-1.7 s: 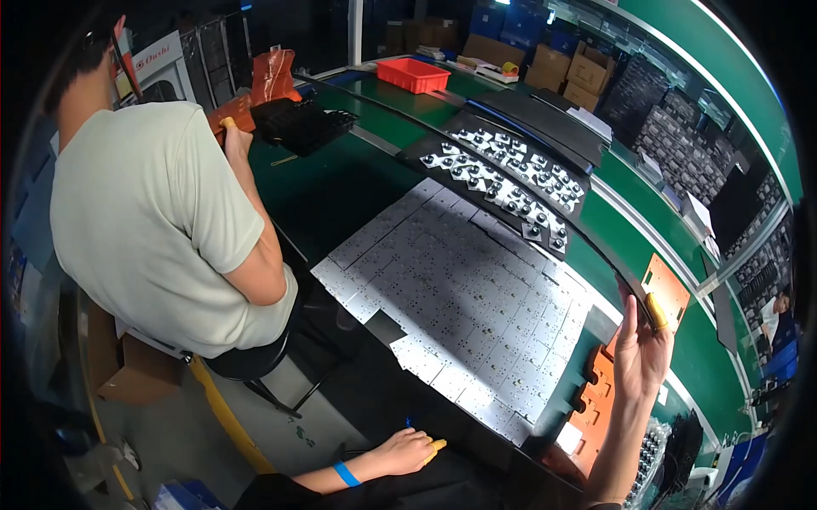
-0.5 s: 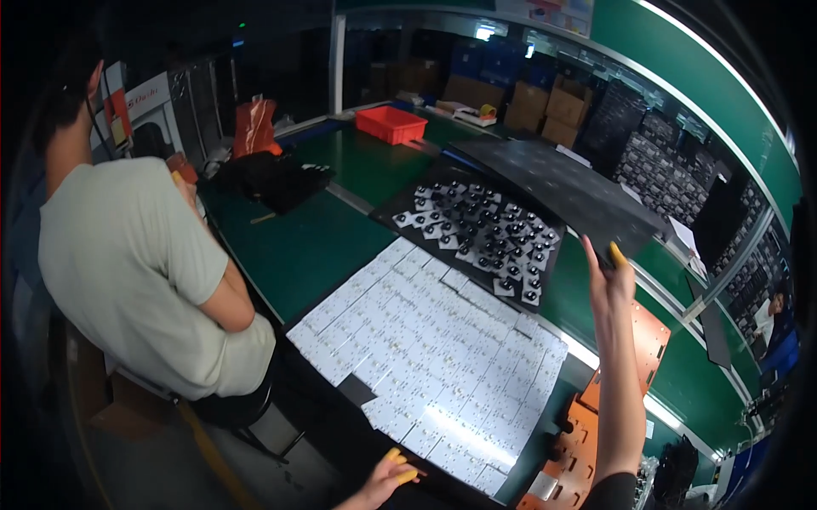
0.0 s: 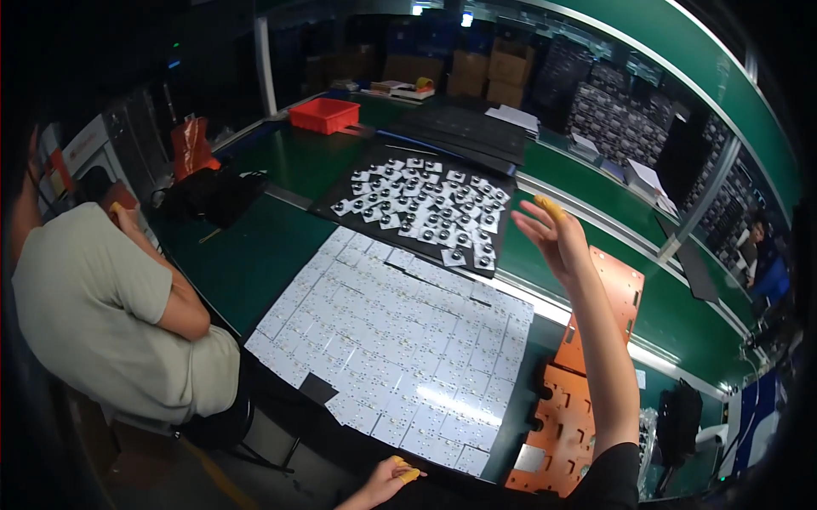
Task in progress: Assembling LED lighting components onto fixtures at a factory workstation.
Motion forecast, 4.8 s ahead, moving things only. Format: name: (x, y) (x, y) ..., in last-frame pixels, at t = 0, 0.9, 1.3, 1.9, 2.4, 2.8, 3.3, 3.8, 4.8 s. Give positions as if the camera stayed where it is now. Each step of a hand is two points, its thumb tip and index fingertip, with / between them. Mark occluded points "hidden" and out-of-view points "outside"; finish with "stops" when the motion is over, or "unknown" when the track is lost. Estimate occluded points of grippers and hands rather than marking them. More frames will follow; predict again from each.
white square LED board: (345, 408) (345, 408) (345, 408) (345, 408) (340, 409) (330, 407) (455, 467) (492, 491) (478, 497)
small black lens: hidden hidden hidden hidden hidden (633, 480) (491, 497) (496, 498) (480, 500)
left hand: (414, 473)/(416, 462) (445, 505)/(454, 499) (429, 486)/(434, 479) (334, 425)/(339, 428) (325, 408)/(330, 411) (318, 410)/(321, 408) (440, 476)/(437, 459) (476, 504)/(480, 486) (478, 508)/(475, 492)
right hand: (549, 203)/(535, 199) (584, 488)/(591, 481) (616, 485)/(623, 478) (623, 478)/(634, 472) (625, 477)/(633, 473) (630, 476)/(641, 469) (484, 508)/(505, 492) (484, 504)/(503, 501) outside/(508, 496)

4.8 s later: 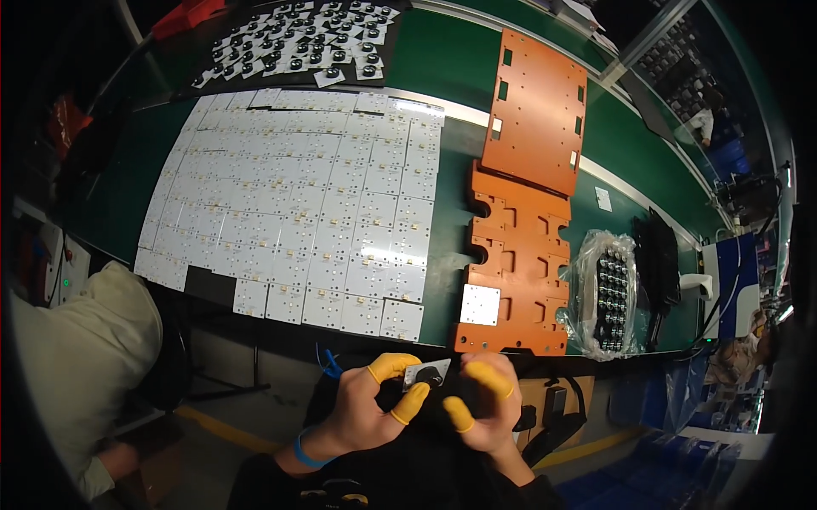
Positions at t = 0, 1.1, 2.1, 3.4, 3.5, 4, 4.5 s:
white square LED board: (428, 372) (462, 347) (486, 255) stops
white square LED board: (250, 298) (250, 298) hidden (252, 303) (246, 313) (386, 365) (407, 368)
small black lens: hidden hidden hidden (619, 348) (604, 363) (401, 378) (415, 378)
left hand: (430, 391)/(420, 368) (451, 370)/(442, 358) (469, 253)/(454, 268) (247, 312)/(259, 326) (247, 321)/(253, 332) (381, 381)/(372, 363) (399, 386)/(392, 369)
right hand: (442, 397)/(465, 367) (458, 369)/(465, 355) (512, 324)/(529, 303) (609, 347)/(621, 340) (593, 365)/(604, 353) (391, 397)/(412, 372) (402, 396)/(427, 366)

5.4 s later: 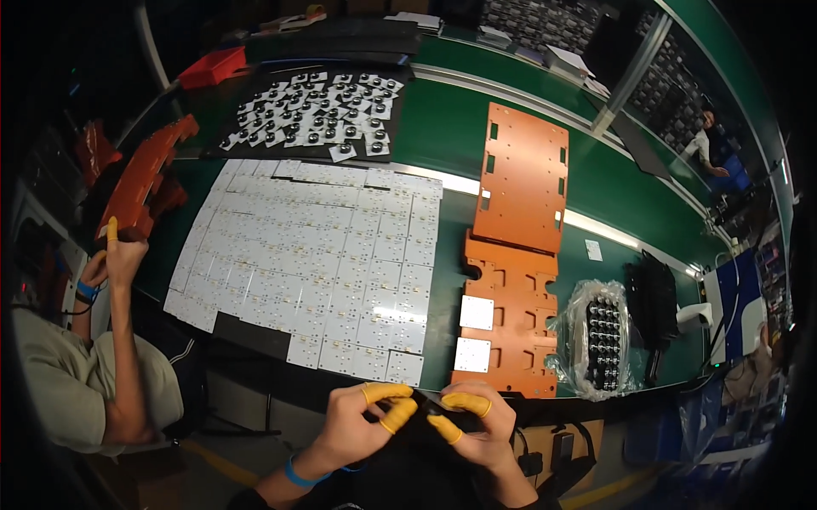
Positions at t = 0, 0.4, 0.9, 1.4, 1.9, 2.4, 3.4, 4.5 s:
white square LED board: (428, 398) (457, 359) (477, 270) stops
closed orange fixture: (144, 176) (144, 176) (144, 176) (144, 176) (144, 176) (144, 176) (198, 287) (437, 448)
left hand: (413, 411)/(411, 392) (449, 359)/(437, 368) (472, 269)/(455, 277) (466, 271)/(455, 281) (469, 277)/(447, 282) (373, 419)/(380, 413) (204, 398)/(222, 342) (394, 467)/(414, 423)
right hand: (431, 421)/(447, 399) (461, 381)/(468, 362) (508, 351)/(517, 330) (505, 351)/(513, 334) (506, 352)/(513, 335) (604, 367)/(614, 355) (566, 354)/(571, 345) (485, 478)/(501, 402)

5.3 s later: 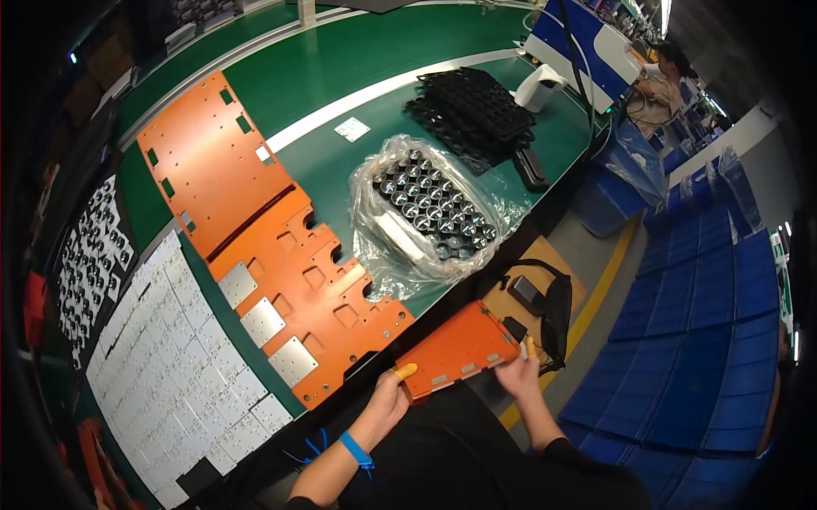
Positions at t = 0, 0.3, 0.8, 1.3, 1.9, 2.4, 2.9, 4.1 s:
white square LED board: (223, 459) (223, 459) (223, 459) (223, 459) (223, 459) (224, 458) (232, 477) (265, 457)
small black lens: hidden hidden hidden hidden hidden (472, 204) (329, 413) (311, 444)
closed orange fixture: (456, 351) (429, 343) hidden hidden hidden hidden hidden hidden
left hand: (413, 364)/(421, 359) (413, 349)/(413, 343) (345, 382)/(358, 373) (354, 384)/(364, 374) (301, 441)/(307, 423) (245, 457)/(260, 449) (264, 469)/(264, 460) (312, 455)/(298, 446)
right hand: (522, 338)/(495, 331) (430, 336)/(422, 331) (475, 256)/(464, 252) (470, 296)/(468, 291) (459, 219)/(458, 196) (465, 209)/(468, 188) (340, 424)/(326, 389) (321, 446)/(306, 444)

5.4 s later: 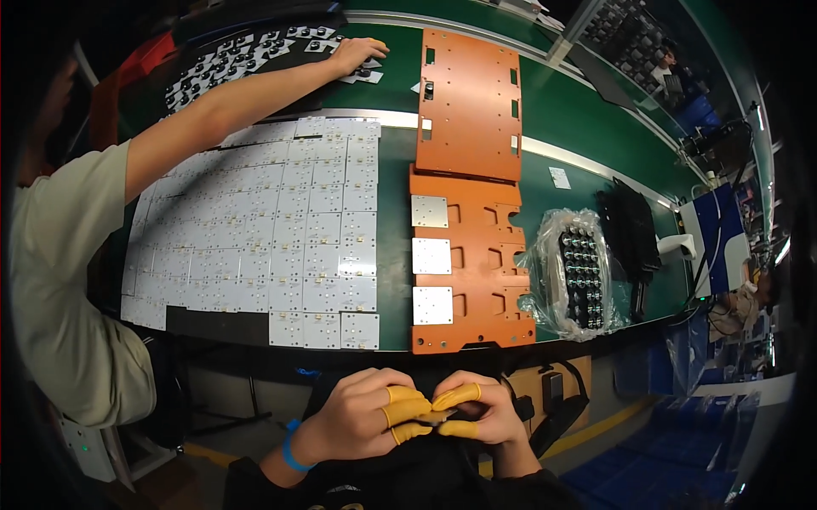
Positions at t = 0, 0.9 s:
white square LED board: (434, 414) (524, 305)
left hand: (421, 426)/(425, 406) (392, 410)/(412, 395)
right hand: (445, 434)/(437, 401) (532, 307)/(534, 310)

